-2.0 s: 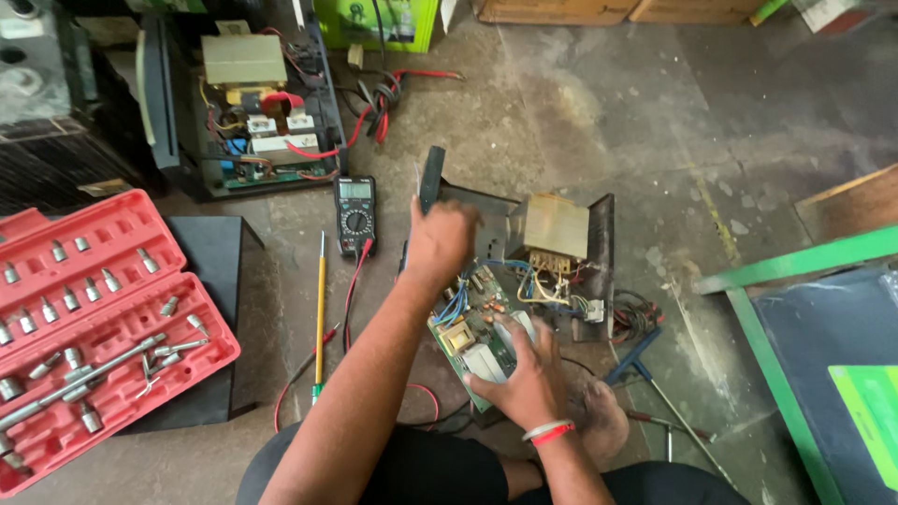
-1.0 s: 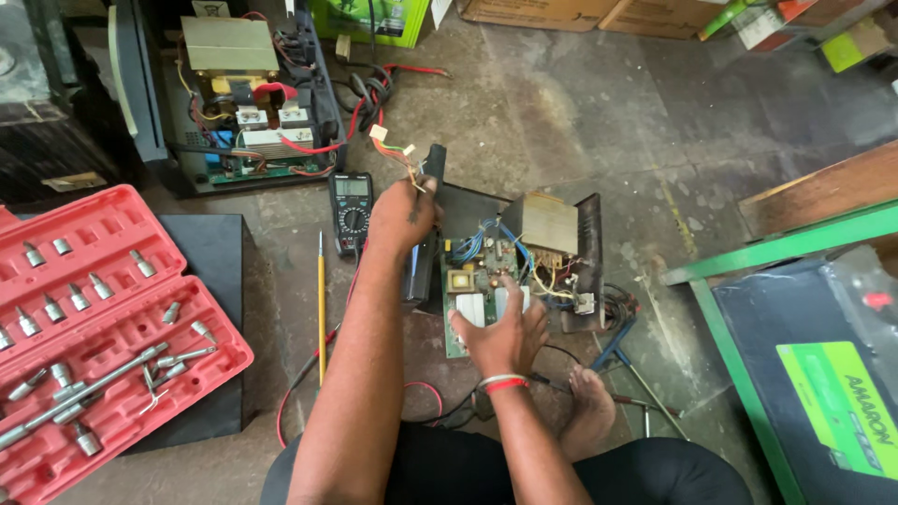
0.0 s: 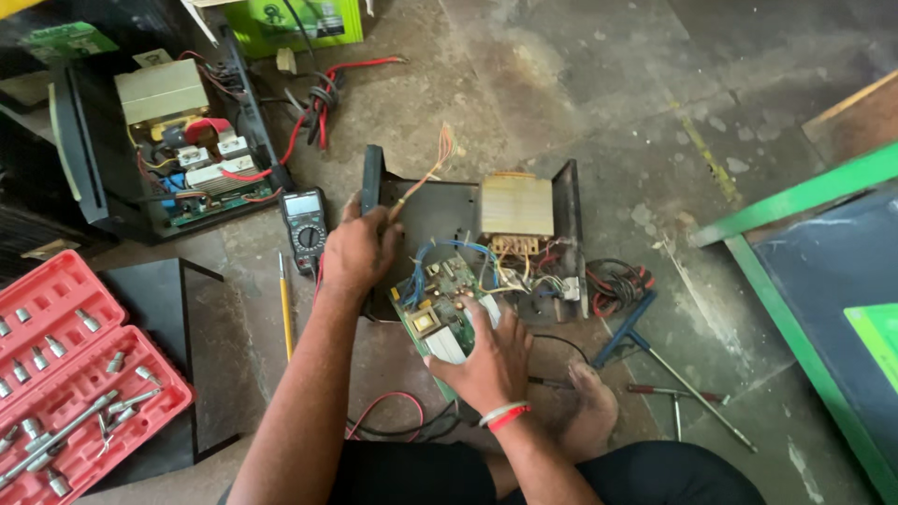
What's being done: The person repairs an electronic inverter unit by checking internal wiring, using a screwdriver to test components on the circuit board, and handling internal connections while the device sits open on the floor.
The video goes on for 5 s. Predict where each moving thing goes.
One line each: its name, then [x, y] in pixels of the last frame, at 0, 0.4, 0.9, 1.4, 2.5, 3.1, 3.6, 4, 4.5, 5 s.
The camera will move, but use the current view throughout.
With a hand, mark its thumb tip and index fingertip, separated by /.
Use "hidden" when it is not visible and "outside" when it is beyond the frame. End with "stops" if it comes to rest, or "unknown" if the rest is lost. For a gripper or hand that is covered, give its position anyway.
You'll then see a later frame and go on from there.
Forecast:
open black inverter chassis with transformer: [471, 241] [480, 244] [491, 299] [482, 298] [489, 290] [492, 284] stops
green circuit board with two heat sinks: [449, 320] [456, 327] [486, 374] [476, 375] [466, 317] [462, 304] [465, 307] [460, 300] stops
orange wire bundle with white connectors: [435, 166] [434, 171] [454, 247] [405, 239] [338, 231] [325, 243] [329, 245] stops
left hand: [398, 230]/[387, 203] [383, 231]/[355, 219] [415, 311]/[364, 294] [406, 312]/[395, 259] [377, 276]/[394, 270] [365, 274]/[384, 272] stops
right hand: [430, 360]/[466, 295] [440, 366]/[471, 301] [494, 410]/[504, 330] [487, 415]/[494, 334] [440, 359]/[486, 300] [432, 341]/[476, 290] [439, 339]/[476, 296] [431, 341]/[465, 296] stops

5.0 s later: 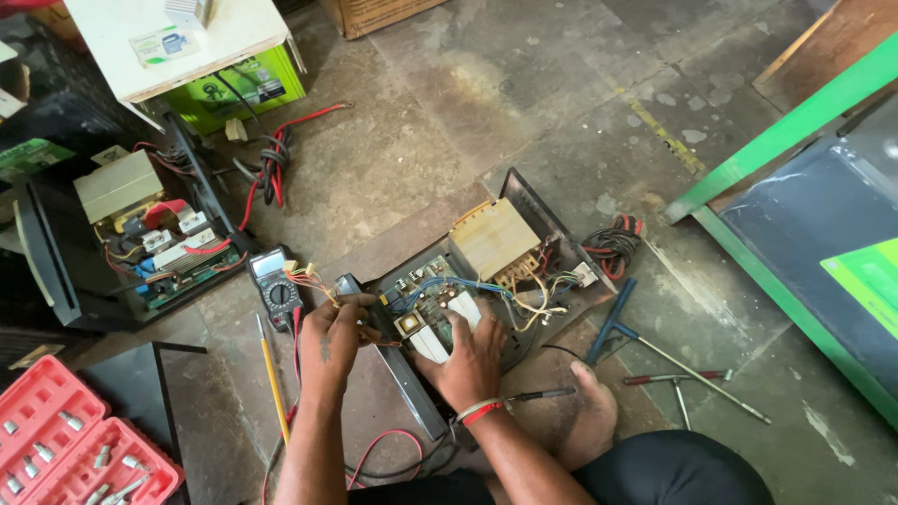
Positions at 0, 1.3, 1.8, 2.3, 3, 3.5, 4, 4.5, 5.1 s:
open black inverter chassis with transformer: [469, 297] [491, 295] [490, 298] [472, 293] [457, 293] [456, 297] [461, 294] [465, 290] [472, 299]
green circuit board with two heat sinks: [435, 311] [413, 319] [411, 321] [422, 317] [430, 316] stops
orange wire bundle with white connectors: [312, 283] [313, 277] [313, 276] [310, 270] [323, 257] [334, 251] [334, 251] [331, 249] [336, 257]
left hand: [351, 305]/[370, 299] [351, 306]/[368, 300] [350, 306]/[368, 299] [352, 302]/[371, 294] [379, 304]/[372, 293] stops
right hand: [420, 356]/[446, 310] [427, 369]/[474, 303] [428, 370]/[474, 301] [475, 362]/[487, 309] [501, 394]/[507, 386] [457, 395]/[481, 355] [440, 413]/[442, 385] [457, 412]/[445, 389] [447, 370]/[450, 344]

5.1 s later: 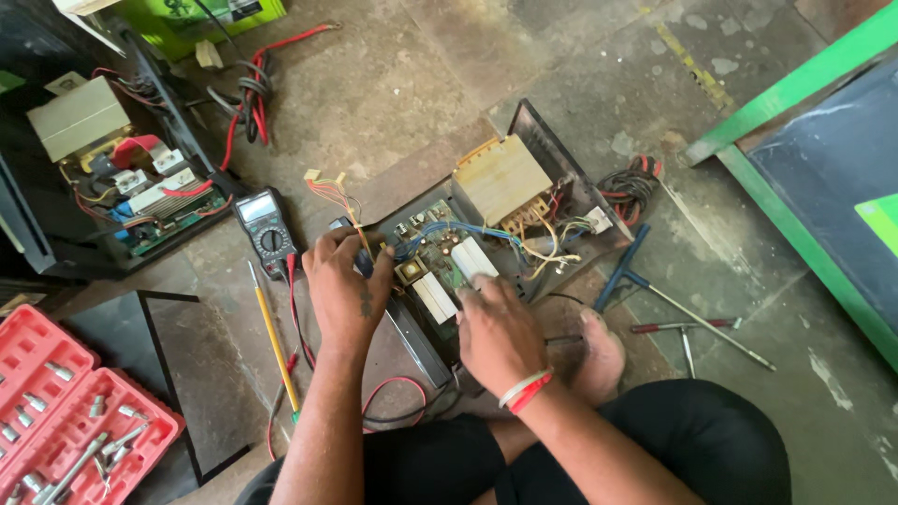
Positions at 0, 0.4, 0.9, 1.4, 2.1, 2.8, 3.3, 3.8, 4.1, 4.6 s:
orange wire bundle with white connectors: [337, 196] [337, 190] [398, 202] hidden hidden hidden hidden hidden hidden hidden
left hand: [387, 253]/[374, 237] [386, 247]/[373, 235] [403, 287]/[377, 259] outside outside outside outside [559, 420]/[526, 388] [530, 442]/[517, 417] [397, 336]/[380, 330]
right hand: [459, 318]/[462, 291] [448, 320]/[435, 270] [468, 313]/[439, 270] [462, 357]/[470, 309] [477, 341]/[494, 306] [544, 344]/[551, 311] [708, 387]/[704, 351] outside [597, 288]/[593, 280] [529, 377]/[529, 358]

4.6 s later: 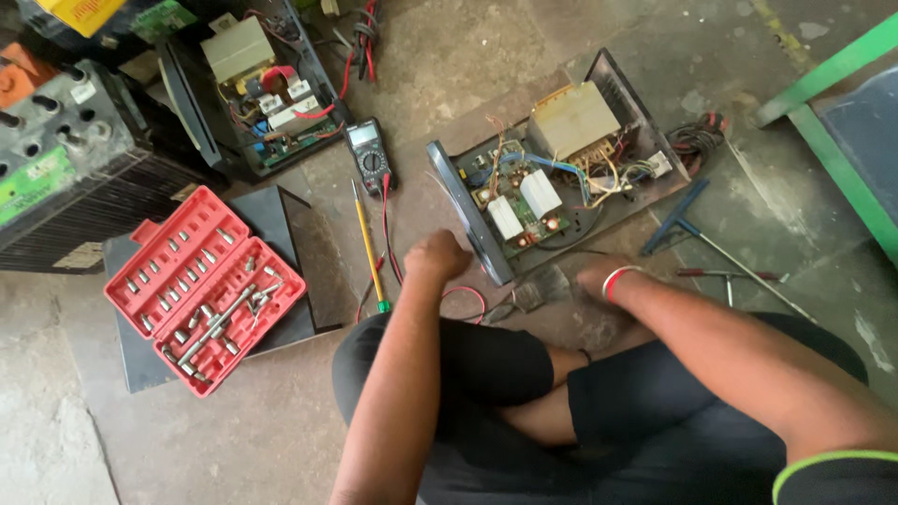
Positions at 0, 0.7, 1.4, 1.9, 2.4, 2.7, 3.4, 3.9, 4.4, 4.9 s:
open black inverter chassis with transformer: [556, 166] [543, 168] [533, 159] [504, 166] [528, 159] [547, 107] [504, 84] [535, 87] [536, 71] [533, 74]
left hand: [473, 249]/[456, 247] [509, 263]/[478, 262] [478, 236]/[452, 228] [415, 212]/[454, 223] [418, 183]/[447, 181] [463, 81]/[466, 136] [432, 46]/[409, 81] [450, 61]/[444, 77] [441, 70]/[430, 79] [440, 74]/[424, 83]
right hand: [591, 309]/[591, 293] [658, 200]/[665, 197] [646, 190]/[659, 195] [622, 200]/[639, 193] [657, 151]/[677, 158] [711, 85]/[715, 99] [618, 164]/[616, 152] [555, 138]/[551, 130] [663, 231]/[654, 230] [711, 252]/[721, 239]

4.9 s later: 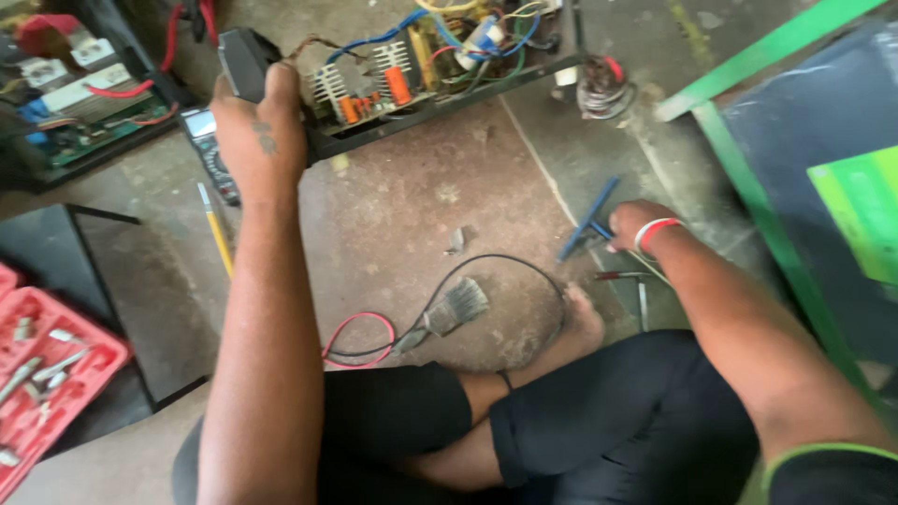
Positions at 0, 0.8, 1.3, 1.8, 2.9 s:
open black inverter chassis with transformer: [418, 63] [439, 73] [439, 93] [437, 175] [392, 168]
left hand: [280, 65]/[265, 74] [310, 63]/[261, 70] [308, 109]/[258, 87] [323, 234]/[277, 190] [321, 273]/[279, 231]
right hand: [616, 253]/[626, 238] [435, 314]/[430, 312] [442, 272]/[436, 259] [485, 249]/[491, 238] [750, 175]/[746, 164]

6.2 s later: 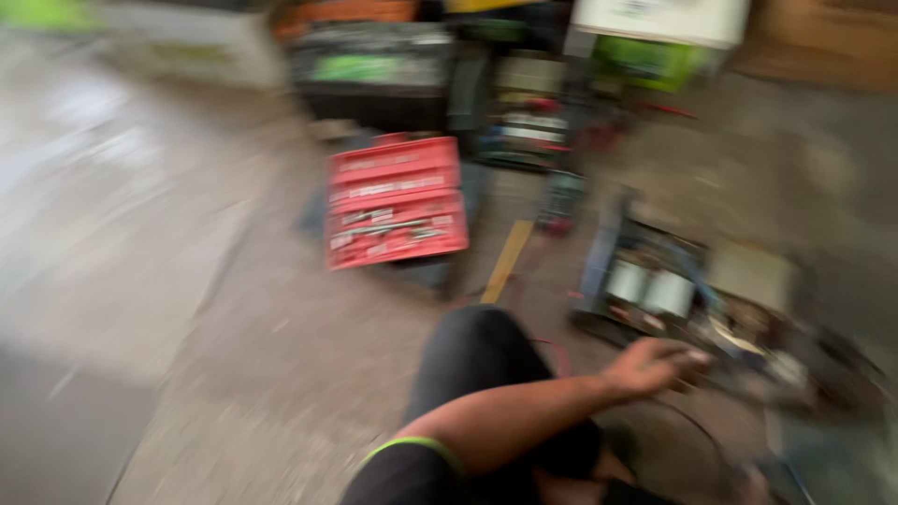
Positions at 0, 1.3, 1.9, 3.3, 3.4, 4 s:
left hand: [698, 357]/[706, 362] [714, 354]/[709, 363] [677, 373]/[689, 384] [702, 417]/[724, 425] [705, 407]/[721, 418] [647, 362]/[660, 358]
right hand: [844, 424]/[844, 399] [744, 355]/[745, 348] [808, 352]/[807, 341] [804, 331]/[811, 322] [788, 317]/[795, 306] [699, 352]/[702, 350]

